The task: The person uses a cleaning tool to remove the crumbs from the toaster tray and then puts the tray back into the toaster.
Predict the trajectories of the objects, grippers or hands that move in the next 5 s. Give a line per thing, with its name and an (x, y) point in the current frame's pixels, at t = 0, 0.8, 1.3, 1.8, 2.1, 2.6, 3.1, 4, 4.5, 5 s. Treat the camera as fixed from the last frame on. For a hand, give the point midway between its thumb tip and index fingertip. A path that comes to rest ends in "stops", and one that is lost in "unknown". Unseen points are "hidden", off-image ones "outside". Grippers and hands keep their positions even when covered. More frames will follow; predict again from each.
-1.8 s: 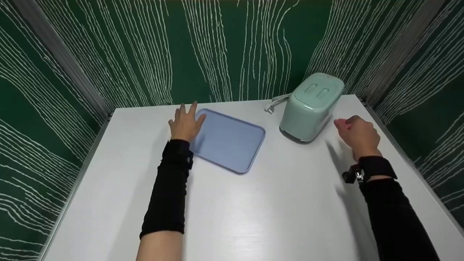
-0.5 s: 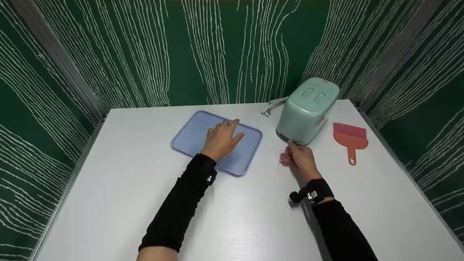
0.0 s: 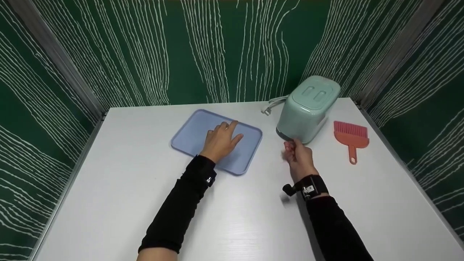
left hand: (249, 127) (245, 126) (242, 126) (241, 126) (240, 125) (241, 124) stops

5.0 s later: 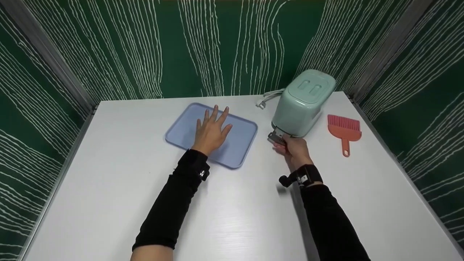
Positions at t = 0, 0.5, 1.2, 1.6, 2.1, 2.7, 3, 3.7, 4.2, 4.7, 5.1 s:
gray metal toaster crumb tray: (278, 136) (277, 139) (276, 141) (274, 144) (272, 146) (262, 136) (254, 132) (243, 129) (238, 129) (227, 129) (219, 129)
left hand: (239, 115) (239, 115) (243, 122) (250, 128) (257, 140) (261, 142) (258, 139) (248, 136) (241, 136) (230, 136) (221, 137)
right hand: (291, 135) (288, 139) (283, 145) (281, 151) (277, 155) (267, 150) (259, 145) (249, 143) (254, 140) (298, 135) (340, 133)

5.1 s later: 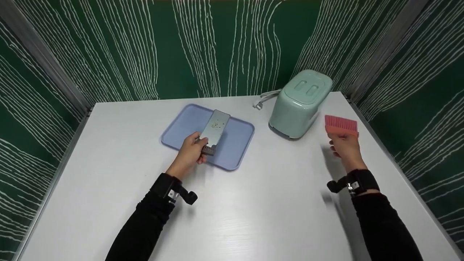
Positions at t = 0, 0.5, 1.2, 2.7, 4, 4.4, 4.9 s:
gray metal toaster crumb tray: (215, 130) (211, 131) (209, 132) (207, 133) (207, 136) (204, 142) (200, 148)
orange hand brush with pink bristles: (341, 129) (342, 131) (341, 135) (330, 103) (237, 117) (224, 121) (215, 129)
right hand: (337, 134) (349, 145) (350, 149) (343, 121) (265, 130) (251, 133) (242, 139)

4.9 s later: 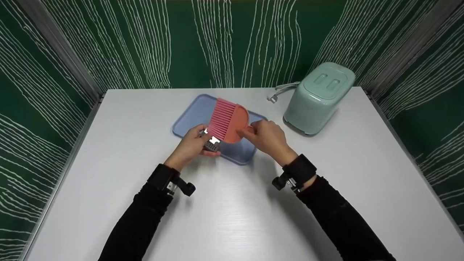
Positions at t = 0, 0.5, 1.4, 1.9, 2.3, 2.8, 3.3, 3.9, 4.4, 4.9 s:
gray metal toaster crumb tray: (212, 141) (210, 141) (214, 133) (214, 128) (215, 126) (216, 126) (218, 124) (220, 123) (216, 121) (215, 115)
orange hand brush with pink bristles: (230, 123) (227, 124) (237, 119) (238, 116) (239, 116) (240, 115) (245, 116) (251, 115) (251, 114) (233, 144)
left hand: (224, 131) (222, 129) (223, 133) (222, 125) (223, 125) (224, 126) (222, 131) (220, 133) (217, 132) (220, 122)
right hand: (257, 134) (253, 135) (261, 131) (262, 129) (262, 130) (263, 130) (266, 130) (272, 128) (275, 128) (260, 151)

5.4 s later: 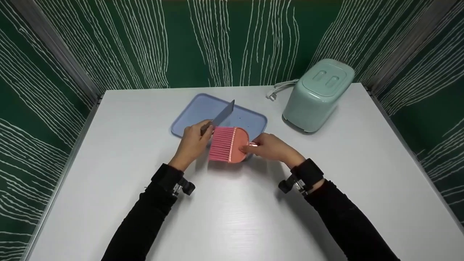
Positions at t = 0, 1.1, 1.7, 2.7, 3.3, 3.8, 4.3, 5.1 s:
gray metal toaster crumb tray: (221, 117) (223, 120) (222, 120) (220, 119) (215, 130) (216, 132) (219, 126) (221, 121)
orange hand brush with pink bristles: (231, 145) (244, 133) (243, 133) (246, 133) (239, 116) (236, 113) (248, 106) (251, 117)
left hand: (224, 124) (225, 126) (224, 126) (222, 125) (218, 133) (223, 130) (216, 133) (223, 131)
right hand: (253, 148) (269, 143) (268, 143) (271, 143) (265, 133) (259, 132) (269, 125) (274, 133)

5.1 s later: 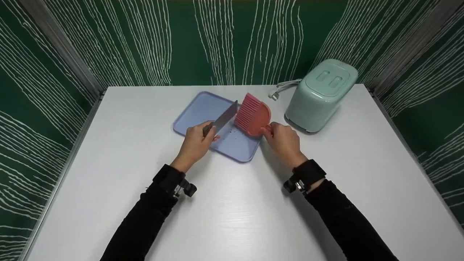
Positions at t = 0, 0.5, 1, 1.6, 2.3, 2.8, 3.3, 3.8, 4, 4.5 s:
orange hand brush with pink bristles: (254, 116) (249, 126) (246, 129) (243, 138) (247, 135) (237, 143) (247, 129) (242, 131) (243, 129) (246, 129)
right hand: (276, 132) (276, 139) (275, 140) (273, 145) (275, 144) (269, 149) (273, 141) stops

